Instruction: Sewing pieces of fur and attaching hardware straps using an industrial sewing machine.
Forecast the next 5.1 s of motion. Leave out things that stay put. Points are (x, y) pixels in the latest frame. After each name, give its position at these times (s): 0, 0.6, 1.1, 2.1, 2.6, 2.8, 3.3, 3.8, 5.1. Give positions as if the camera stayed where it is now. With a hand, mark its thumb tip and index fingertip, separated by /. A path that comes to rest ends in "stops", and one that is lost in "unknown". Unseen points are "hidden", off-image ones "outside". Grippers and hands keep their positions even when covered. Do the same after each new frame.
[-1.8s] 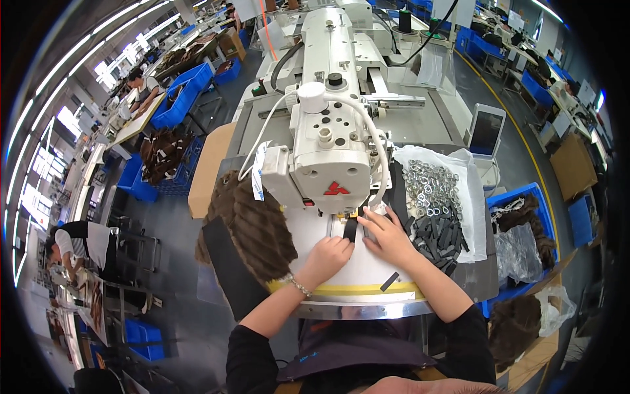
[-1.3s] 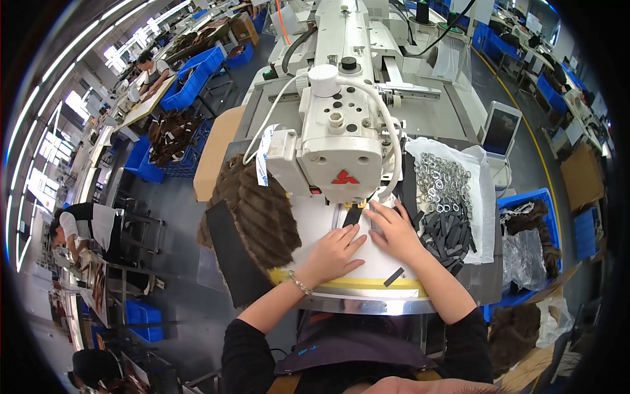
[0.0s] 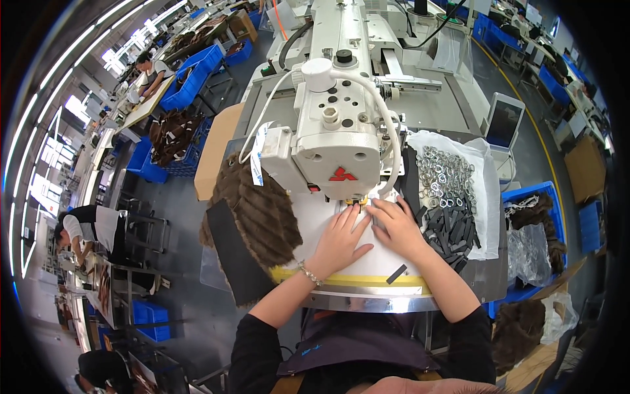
brown fur piece with black backing: (234, 252) (234, 252) (234, 252) (234, 252) (234, 252) (234, 252) (234, 252) (216, 273) (351, 269)
left hand: (370, 245)/(368, 215) (369, 242)/(367, 213) (369, 246)/(369, 217) (367, 245)/(366, 219) (368, 246)/(367, 219) (368, 248)/(367, 220) (360, 255)/(368, 226) (266, 256)/(237, 240) (339, 286)/(336, 261)
right hand: (376, 229)/(370, 208) (377, 229)/(371, 209) (379, 229)/(371, 210) (376, 229)/(371, 211) (376, 231)/(371, 211) (377, 231)/(371, 211) (383, 228)/(377, 219) (384, 222)/(379, 216) (372, 263)/(351, 244)

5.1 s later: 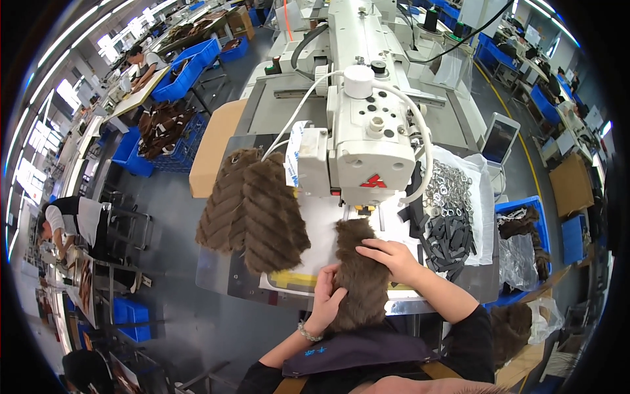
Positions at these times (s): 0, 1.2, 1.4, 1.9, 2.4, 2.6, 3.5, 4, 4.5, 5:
left hand: (344, 291)/(341, 266) (351, 256)/(356, 243) (345, 261)/(348, 255) (349, 256)/(357, 245) (348, 251)/(354, 231) (347, 252)/(352, 234) (347, 245)/(354, 235) (353, 238)/(361, 227) (360, 238)/(369, 225) unknown
right hand: (375, 268)/(358, 249) (359, 250)/(351, 228) (359, 254)/(354, 235) (369, 248)/(361, 225) (367, 253)/(362, 234) (367, 255)/(363, 238) (365, 252)/(362, 240) (370, 260)/(368, 251) unknown

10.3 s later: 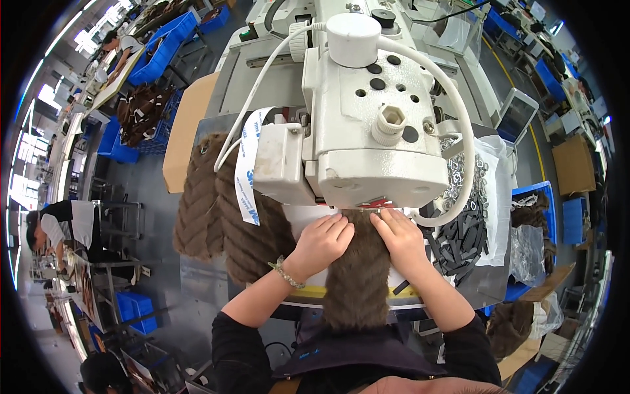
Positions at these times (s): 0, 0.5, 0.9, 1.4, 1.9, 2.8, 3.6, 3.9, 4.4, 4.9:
short black strap: hidden hidden hidden hidden hidden (443, 203) (367, 287) (365, 275) (352, 242) (352, 236)
short black strap: (401, 288) (401, 288) (401, 288) (401, 288) (401, 288) (401, 288) (401, 288) (399, 285) (395, 276) (388, 228)
left hand: (343, 235)/(348, 227) (339, 235)/(346, 226) (338, 234)/(344, 226) (337, 235)/(346, 225) (311, 247)/(317, 227) (285, 240)/(279, 224) (351, 280)/(369, 274) (353, 268)/(366, 263) (356, 248)/(356, 229) (354, 241)/(355, 227)
right hand: (384, 234)/(377, 216) (379, 232)/(373, 218) (378, 229)/(376, 221) (380, 230)/(377, 220) (425, 255)/(426, 225) (443, 208)/(443, 202) (370, 229)/(345, 237) (405, 271)/(413, 252) (404, 282)/(413, 275) (391, 246)/(394, 237)

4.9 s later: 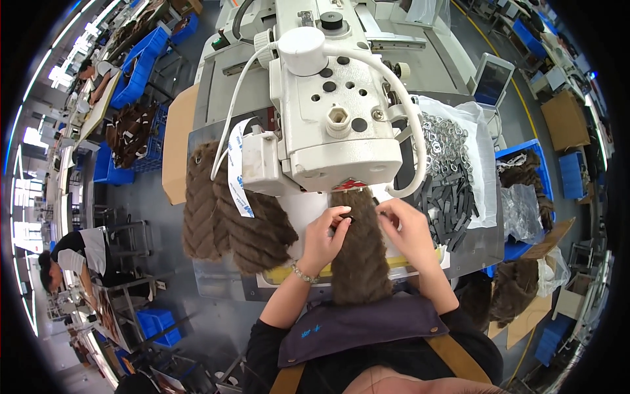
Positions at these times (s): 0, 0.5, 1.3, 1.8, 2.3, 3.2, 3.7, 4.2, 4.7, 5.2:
short black strap: (345, 217) (350, 223) (359, 235) (347, 221) (346, 222) (347, 228) (348, 227) (350, 223) (355, 217) (353, 212)
short black strap: (377, 204) (392, 209) stops
silver metal D-ring: hidden hidden (427, 170) (393, 192) (350, 218) (349, 222) (348, 221) (348, 214) (358, 205) hidden
left hand: (348, 221)/(346, 208) (353, 227)/(356, 220) (355, 240)/(356, 242) (346, 228)/(345, 228) (343, 228)/(337, 225) (346, 236)/(343, 236) (347, 234)/(346, 234) (347, 233)/(350, 227) (348, 215)/(329, 186) (342, 204)/(335, 187)
right hand: (382, 220)/(384, 212) (409, 185)/(413, 167) (431, 177)/(430, 174) (416, 189)/(416, 180) (355, 221)/(352, 214) (354, 224)/(354, 221) (353, 225)/(352, 220) (351, 228)/(347, 219) (361, 215)/(357, 209) (359, 211)/(355, 208)

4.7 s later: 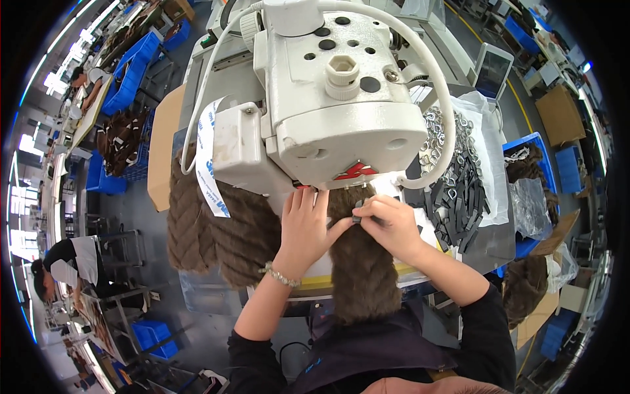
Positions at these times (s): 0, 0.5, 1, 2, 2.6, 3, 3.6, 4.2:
left hand: (349, 217)/(326, 185) (341, 206)/(333, 187) (336, 208)/(331, 196) (333, 209)/(325, 193) (339, 212)/(328, 187) (339, 212)/(328, 183) (333, 211)/(322, 191) (326, 213)/(317, 193)
right hand: (363, 216)/(359, 210) (360, 213)/(356, 209) (357, 213)/(354, 207) (362, 217)/(360, 212) (414, 206)/(399, 197) (397, 249)/(394, 243) (364, 213)/(359, 200) (356, 215)/(357, 207)

